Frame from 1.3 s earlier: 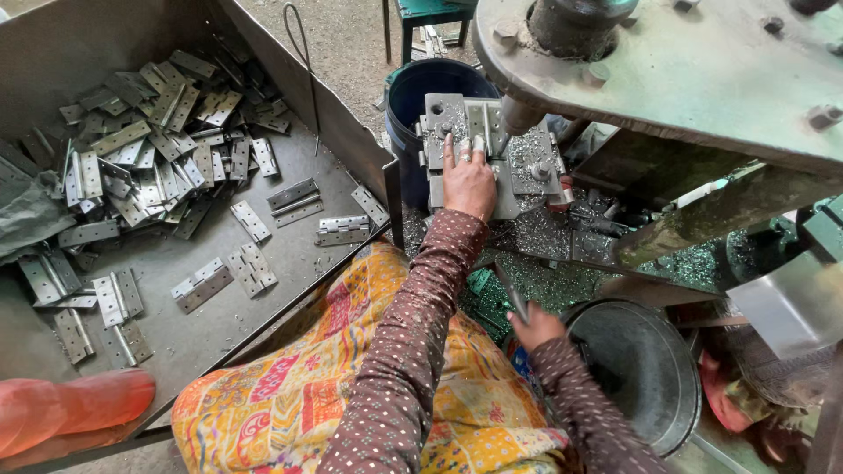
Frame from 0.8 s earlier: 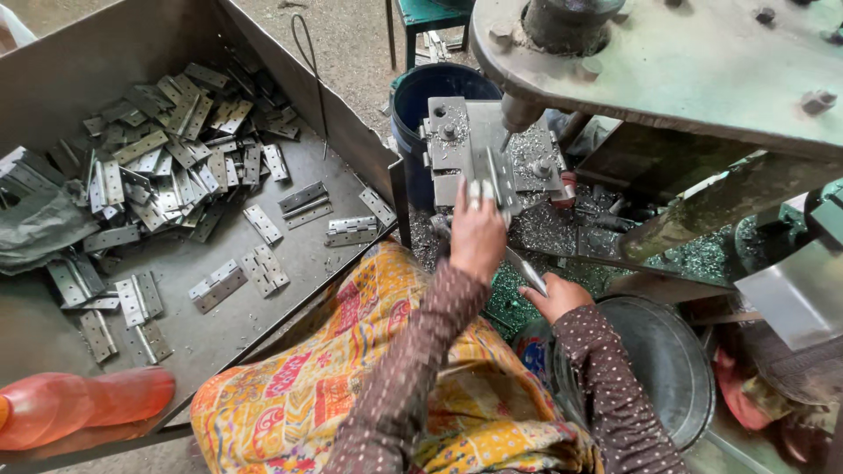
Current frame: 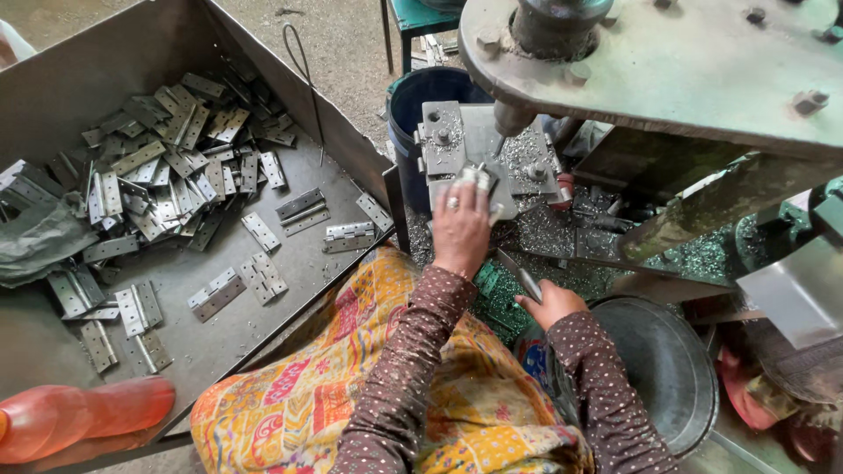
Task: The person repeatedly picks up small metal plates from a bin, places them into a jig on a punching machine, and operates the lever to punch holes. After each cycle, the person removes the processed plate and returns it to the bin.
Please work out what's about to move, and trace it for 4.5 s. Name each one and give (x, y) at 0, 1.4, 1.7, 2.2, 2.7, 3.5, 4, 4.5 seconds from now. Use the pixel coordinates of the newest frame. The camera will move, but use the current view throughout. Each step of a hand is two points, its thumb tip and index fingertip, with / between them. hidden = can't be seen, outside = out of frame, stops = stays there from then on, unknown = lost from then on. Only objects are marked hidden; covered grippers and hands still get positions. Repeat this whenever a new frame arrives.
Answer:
metal lever handle: (520, 275) (514, 291) (513, 295) (514, 303) (514, 297) (516, 269) (521, 268) (511, 275)
steel hinge: (478, 180) (481, 177) (482, 162) (480, 155) (477, 142) (470, 131) stops
steel hinge: (262, 278) (262, 278) (262, 278) (262, 278) (262, 278) (222, 284) (244, 310) (377, 220)
left hand: (490, 201)/(476, 176) (491, 200)/(482, 190) (487, 188)/(481, 193) (484, 188)/(478, 195) (483, 183)/(475, 191) (252, 275)/(240, 260) (250, 301)/(253, 288) (396, 235)/(402, 218)
right hand: (517, 297)/(542, 297) (511, 313)/(530, 310) (510, 313)/(529, 310) (510, 319)/(530, 318) (512, 320)/(530, 324) (522, 304)/(545, 310) (524, 299)/(545, 302) (512, 302)/(536, 302)

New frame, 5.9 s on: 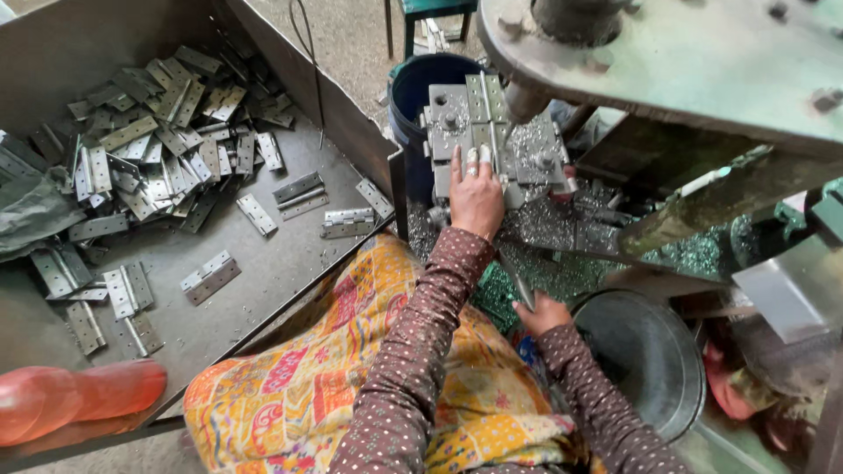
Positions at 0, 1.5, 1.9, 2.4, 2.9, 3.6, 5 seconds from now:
metal lever handle: (518, 283) (525, 272) (523, 270) (523, 275) (518, 288) (516, 285) (525, 266)
steel hinge: (491, 146) (502, 205) (515, 176) (481, 181) (496, 167) (492, 150) (483, 125)
left hand: (489, 182)/(485, 176) (501, 232)/(497, 212) (524, 187)/(520, 182) (482, 209)/(472, 188) (494, 200)/(489, 183) (492, 183)/(486, 180) (226, 280)/(213, 272)
right hand: (509, 310)/(528, 310) (517, 291)/(542, 294) (517, 291)/(539, 293) (516, 295)/(540, 297) (512, 308)/(531, 310) (511, 306)/(530, 306) (531, 295)/(550, 303)

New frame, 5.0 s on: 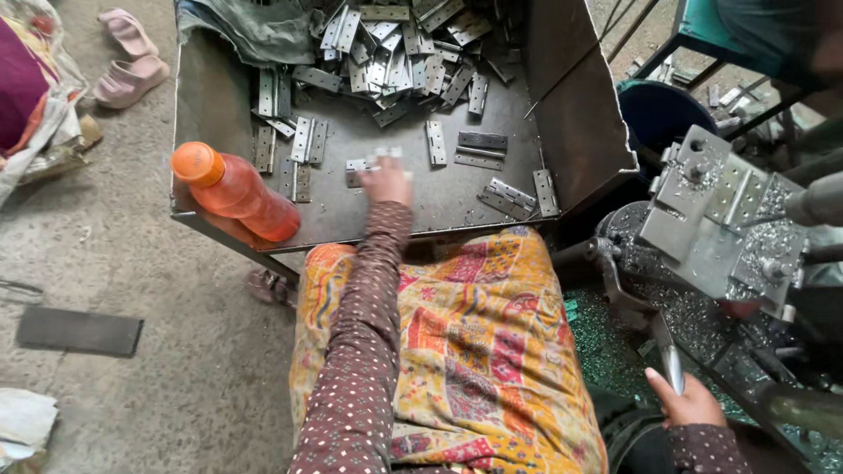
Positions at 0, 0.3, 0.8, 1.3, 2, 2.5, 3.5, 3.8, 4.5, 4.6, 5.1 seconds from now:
metal lever handle: (664, 342) (665, 343) (664, 350) (660, 345) (653, 342) (635, 348) (636, 348) (625, 349) (662, 344) (665, 340) (658, 340)
steel hinge: (365, 172) (408, 187) (418, 197) (528, 202) (708, 230) (710, 234) (729, 206) (735, 191) (711, 288) (718, 290) (687, 215)
left hand: (402, 168)/(396, 154) (394, 186)/(393, 186) (411, 174)/(412, 169) (534, 210)/(562, 206) (696, 258)/(701, 240) (700, 258)/(696, 250) (712, 243)/(700, 236) (722, 225)/(707, 219) (709, 305)/(718, 295) (717, 292)/(729, 282) (682, 241)/(691, 212)
right hand: (651, 372)/(662, 392) (648, 368)/(661, 394) (641, 371)/(653, 392) (643, 361)/(660, 376) (634, 359)/(650, 376) (621, 365)/(639, 378) (619, 368)/(634, 382) (613, 361)/(625, 375) (646, 352)/(665, 371) stops

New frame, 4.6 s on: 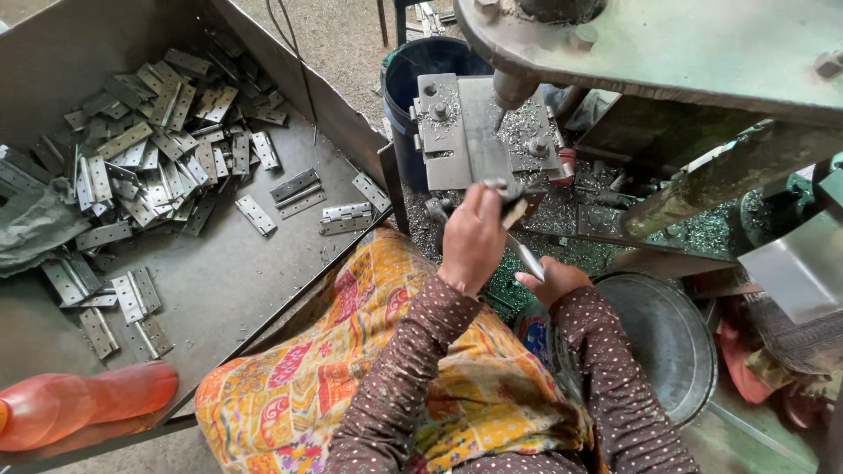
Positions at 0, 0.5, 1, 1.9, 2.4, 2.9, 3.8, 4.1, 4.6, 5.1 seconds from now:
steel hinge: (506, 204) (463, 159) (487, 154) (487, 137) (485, 131) (481, 110) stops
steel hinge: (346, 219) (346, 219) (346, 219) (346, 219) (346, 219) (346, 219) (310, 246) (288, 250) (259, 264) (294, 242)
left hand: (495, 211)/(497, 199) (466, 184)/(455, 159) (487, 183)/(482, 161) (493, 173)/(488, 175) (490, 173)/(483, 179) (459, 182)/(452, 167) (312, 240)/(301, 220) (297, 237)/(281, 242) (247, 279)/(247, 258) (303, 253)/(305, 238)
right hand: (518, 278)/(540, 277) (517, 280)/(545, 279) (520, 287)/(543, 287) (524, 289)/(548, 288) (519, 296)/(544, 295) (523, 294)/(538, 291) (530, 280)/(553, 285) (530, 279)/(552, 285) (532, 278)/(555, 283) (529, 279)/(553, 278)

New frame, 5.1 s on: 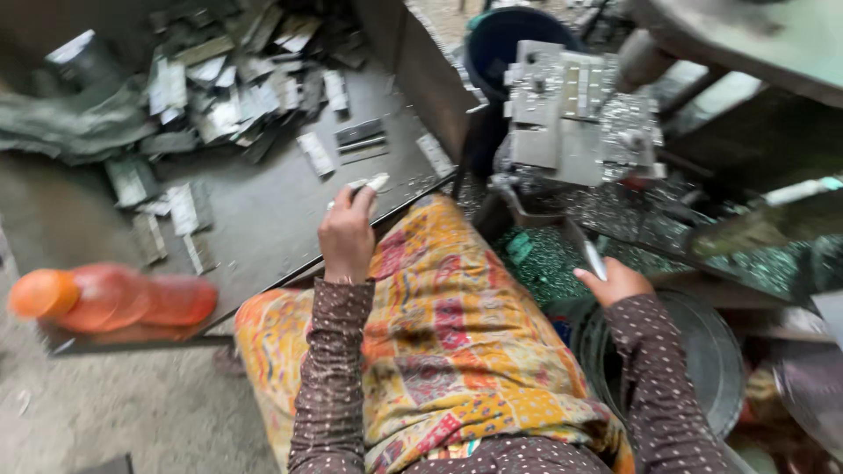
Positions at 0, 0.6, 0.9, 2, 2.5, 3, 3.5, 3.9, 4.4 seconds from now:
metal lever handle: (585, 249) (576, 252) (573, 255) (564, 266) (565, 264) (581, 247) (582, 247) (580, 248) (571, 259)
steel hinge: (362, 188) (574, 149) (572, 133) (570, 106) (573, 91) (574, 151) (601, 142) (558, 133) (568, 134)
left hand: (369, 201)/(373, 186) (565, 181)/(559, 158) (562, 163)/(561, 144) (563, 144)/(558, 138) (568, 131)/(559, 139) (567, 191)/(563, 168) (611, 161)/(609, 147) (560, 154)/(537, 119) (563, 163)/(561, 132)
right hand: (579, 273)/(603, 278) (567, 273)/(590, 277) (565, 277)/(585, 283) (558, 286)/(577, 292) (561, 283)/(581, 290) (573, 264)/(597, 271) (572, 268)/(595, 273) (570, 270)/(594, 277) (561, 280)/(583, 286)

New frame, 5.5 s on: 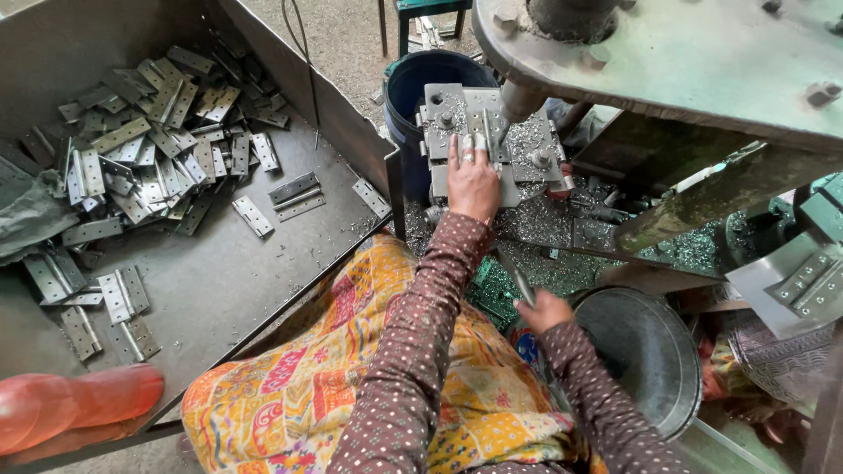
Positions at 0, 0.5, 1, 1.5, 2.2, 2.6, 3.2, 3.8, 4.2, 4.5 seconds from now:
metal lever handle: (516, 278) (515, 280) (526, 263) (529, 260) (523, 259) (528, 262) (526, 265) (517, 286) (524, 272) (520, 280)
steel hinge: (485, 134) (485, 116) stops
dark steel hinge: (294, 190) (294, 190) (294, 190) (306, 190) (292, 251) (284, 251) (489, 177) (494, 163) (492, 144) (493, 149)
steel hinge: (300, 205) (300, 205) (300, 205) (321, 200) (312, 254) stops
left hand: (488, 171)/(479, 165) (490, 167)/(483, 169) (334, 189)/(320, 177) (296, 199)/(298, 191) (282, 267)/(275, 263) (285, 261)/(259, 251) (504, 206)/(479, 181) (498, 199)/(491, 181) (496, 183)/(490, 183) (500, 186)/(490, 184)
right hand: (514, 297)/(534, 299) (515, 295)/(536, 296) (527, 292)/(548, 292) (529, 289)/(546, 290) (523, 289)/(545, 291) (529, 290)/(550, 287) (521, 290)/(544, 291) (515, 305)/(533, 302) (521, 296)/(542, 294) (516, 303)/(536, 300)

